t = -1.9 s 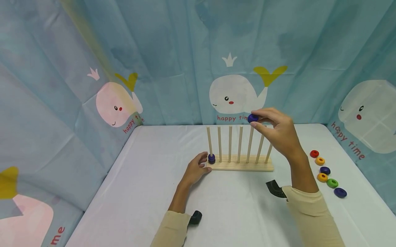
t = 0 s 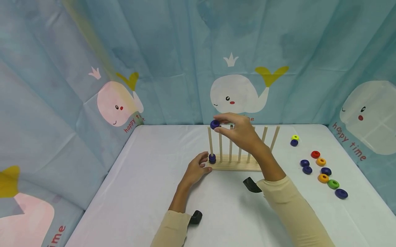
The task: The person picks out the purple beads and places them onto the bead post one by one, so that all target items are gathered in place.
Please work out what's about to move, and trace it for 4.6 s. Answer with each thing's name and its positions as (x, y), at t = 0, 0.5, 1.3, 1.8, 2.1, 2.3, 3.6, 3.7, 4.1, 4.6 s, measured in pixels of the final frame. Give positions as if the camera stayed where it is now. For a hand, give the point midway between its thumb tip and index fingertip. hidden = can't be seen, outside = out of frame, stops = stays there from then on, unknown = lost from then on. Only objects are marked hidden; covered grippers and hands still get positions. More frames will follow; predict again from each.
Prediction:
purple bead: (215, 125) (211, 125) (212, 154) stops
right hand: (211, 124) (207, 124) (206, 125) (213, 123) (221, 123) (226, 124) (270, 128) (274, 128) (294, 127) (302, 132)

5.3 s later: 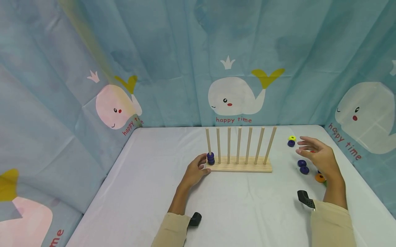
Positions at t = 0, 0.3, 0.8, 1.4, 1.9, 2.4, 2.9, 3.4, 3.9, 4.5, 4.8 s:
purple bead: (302, 163) (302, 163) (302, 163) (301, 163) (300, 163) (295, 151) (293, 142) (293, 135) (290, 130) (281, 126) (271, 122)
right hand: (297, 143) (296, 147) (296, 155) (298, 157) (299, 157) (293, 148) (292, 140) (292, 134) (289, 130) (280, 126) (270, 123)

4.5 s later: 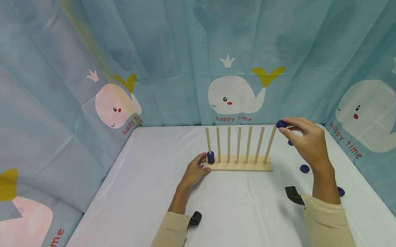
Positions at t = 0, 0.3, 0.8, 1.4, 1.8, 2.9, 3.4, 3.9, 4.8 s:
purple bead: (282, 125) (272, 121) (248, 122) (228, 122) (221, 123) (209, 125) (207, 126) (210, 151) (210, 151)
right hand: (280, 125) (270, 122) (246, 123) (224, 123) (217, 123) (205, 125) (203, 126) (206, 126) (226, 126)

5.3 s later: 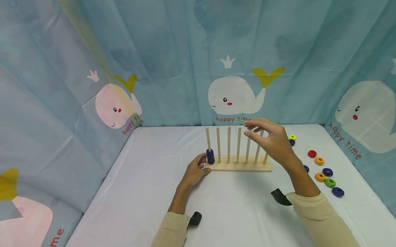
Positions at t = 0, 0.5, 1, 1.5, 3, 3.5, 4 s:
right hand: (243, 130) (262, 136) (278, 141) (296, 148) (301, 166) stops

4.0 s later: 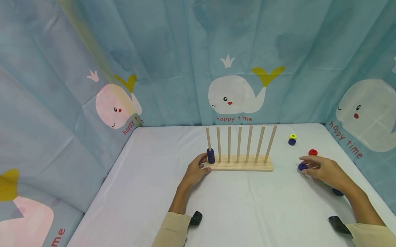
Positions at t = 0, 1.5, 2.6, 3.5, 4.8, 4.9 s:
purple bead: (303, 167) (293, 140) (274, 126) (244, 121) (219, 122) (217, 123)
right hand: (300, 167) (291, 140) (272, 128) (242, 122) (215, 123) (213, 123)

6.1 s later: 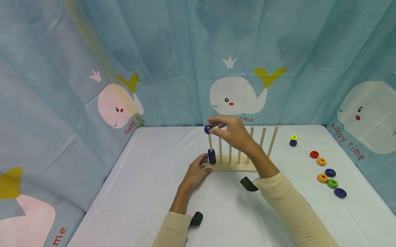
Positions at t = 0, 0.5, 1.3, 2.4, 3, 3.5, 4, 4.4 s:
purple bead: (209, 130) (211, 148) stops
right hand: (205, 126) (209, 126) (233, 126) (280, 137) (304, 148) (325, 161) (336, 172) (340, 179)

